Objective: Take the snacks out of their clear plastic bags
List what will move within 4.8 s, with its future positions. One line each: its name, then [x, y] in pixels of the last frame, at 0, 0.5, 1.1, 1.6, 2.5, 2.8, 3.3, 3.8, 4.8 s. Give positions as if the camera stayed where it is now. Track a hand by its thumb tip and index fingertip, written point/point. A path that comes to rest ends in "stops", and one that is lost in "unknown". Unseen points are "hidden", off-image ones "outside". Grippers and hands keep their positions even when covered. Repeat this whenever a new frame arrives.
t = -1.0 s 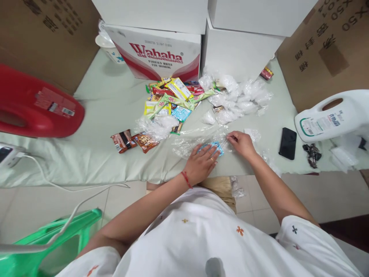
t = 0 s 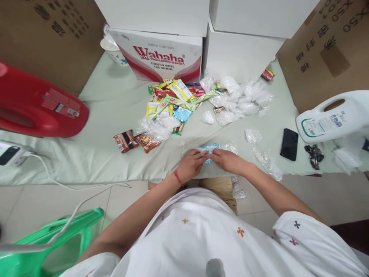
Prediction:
blue snack packet: [209, 152] [214, 151] [201, 149] [204, 154] [208, 148] [207, 149] [211, 144] [221, 152] [277, 80]
clear plastic wrap: [212, 150] [214, 150] [198, 151] [199, 156] [208, 148] [206, 149] [211, 143] [220, 152] [277, 80]
left hand: [202, 161]/[208, 161] [210, 160]/[218, 156] [207, 163]/[214, 158] [182, 167]/[187, 162] [204, 149]/[205, 139] [195, 156]/[208, 148] [212, 146]/[212, 144] [228, 153]/[225, 149] [187, 157]/[191, 155]
right hand: [212, 159]/[207, 160] [230, 157]/[222, 153] [212, 152]/[210, 152] [204, 165]/[200, 154] [212, 162]/[204, 152] [214, 160]/[206, 151] [220, 150]/[214, 144] [226, 155]/[225, 156] unknown

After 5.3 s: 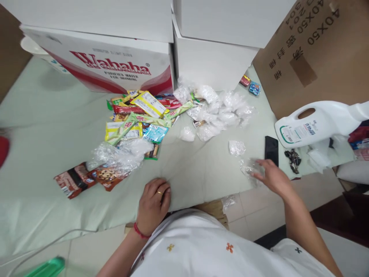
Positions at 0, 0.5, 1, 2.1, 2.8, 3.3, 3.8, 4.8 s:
clear plastic wrap: [251, 170] [197, 185] [176, 189] [182, 190] [190, 201] [170, 205] [152, 203] [178, 194]
left hand: [167, 191]/[172, 187] [191, 184]/[196, 179] [168, 183]/[168, 184] [182, 192]/[185, 196] [144, 197]/[144, 202] [137, 196]/[136, 200] [108, 226]/[97, 229] [167, 180]/[166, 163]
right hand: [255, 170]/[256, 165] [199, 180]/[197, 174] [198, 178]/[200, 174] [191, 172]/[192, 169] [224, 155]/[222, 156] [185, 182]/[174, 182] [201, 197]/[195, 202] [198, 164]/[198, 165]

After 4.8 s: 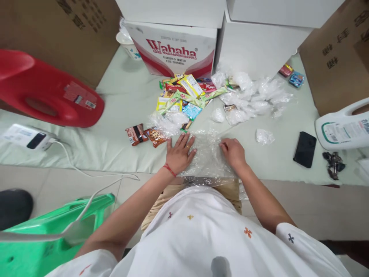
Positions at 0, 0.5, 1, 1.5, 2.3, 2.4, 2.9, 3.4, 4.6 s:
brown cookie packet: [156, 136] [156, 136] [156, 136] [156, 136] [156, 136] [156, 136] [156, 136] [156, 136] [166, 142]
blue snack packet: [191, 111] [191, 111] [201, 120] [188, 100] [178, 104] [179, 104] [186, 111] stops
yellow and brown snack packet: hidden hidden hidden hidden hidden hidden [182, 95] [208, 116] [165, 90]
right hand: [222, 143]/[222, 144] [224, 130]/[221, 129] [199, 120]/[199, 117] [187, 102]/[191, 102] [182, 107]/[184, 108] [183, 108]/[186, 108] [180, 100]/[183, 94] [201, 119]/[198, 112] [165, 151]/[160, 136]

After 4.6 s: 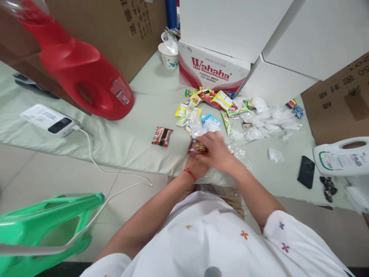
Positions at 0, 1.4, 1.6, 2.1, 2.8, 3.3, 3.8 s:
clear plastic wrap: [234, 169] [234, 169] [231, 170] [225, 162] [235, 158] [235, 162] [221, 161]
brown cookie packet: [198, 147] [228, 165] [228, 165] [228, 165] [230, 163] [229, 164] [225, 161]
left hand: [210, 156]/[213, 152] [207, 191]/[224, 194] [209, 183]/[212, 185] [200, 154]/[198, 152] [227, 167]/[231, 164] [225, 164]/[230, 164] [198, 149]/[200, 142]
right hand: [197, 156]/[194, 141] [250, 196]/[238, 190] [245, 193]/[239, 193] [246, 158]/[243, 158] [252, 153]/[247, 149] [233, 151]/[230, 151] [226, 172]/[214, 163]

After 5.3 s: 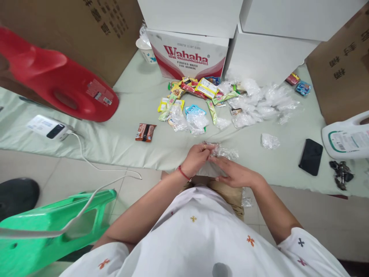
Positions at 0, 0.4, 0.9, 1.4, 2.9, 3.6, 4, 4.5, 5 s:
clear plastic wrap: [219, 152] [213, 154] [209, 144] [205, 143] [318, 78] stops
brown cookie packet: [210, 148] [209, 150] [208, 145] [205, 143] [318, 78] stops
clear plastic wrap: [270, 141] [270, 141] [270, 141] [270, 141] [270, 141] [268, 141] [256, 146] [235, 152] [219, 165]
left hand: [208, 151]/[215, 149] [213, 149]/[213, 149] [207, 151]/[209, 155] [207, 145]/[199, 140] [195, 154]/[201, 152] [196, 155]/[201, 154] [196, 155]/[201, 155] [220, 166]/[217, 156] [220, 169]/[214, 170]
right hand: [217, 179]/[206, 163] [223, 156]/[225, 152] [212, 142]/[215, 142] [207, 151]/[208, 134] unknown

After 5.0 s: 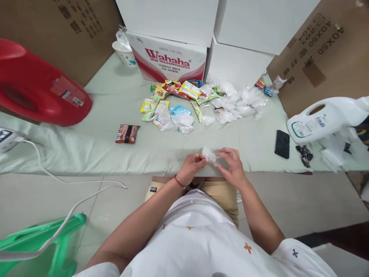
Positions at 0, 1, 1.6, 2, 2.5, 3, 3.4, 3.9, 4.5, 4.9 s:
clear plastic wrap: [209, 155] [210, 147] [204, 147] [211, 144] [208, 149] [202, 155] [201, 146] [208, 151] [200, 146] [201, 153]
left hand: [211, 160]/[205, 163] [198, 150]/[193, 151] [199, 148]/[194, 151] [200, 150]/[196, 155] [197, 150]/[192, 155] [194, 151]/[187, 157] [181, 141]/[188, 150] [188, 145]/[177, 150] [191, 136]/[184, 147] [194, 147]/[190, 153]
right hand: [217, 162]/[218, 155] [224, 151]/[225, 152] [213, 154]/[209, 155] [216, 150]/[215, 150] [223, 147]/[225, 150] [213, 146]/[213, 145] [215, 144]/[215, 148] [230, 148]/[231, 153] [202, 154]/[201, 156] [204, 148]/[204, 154]

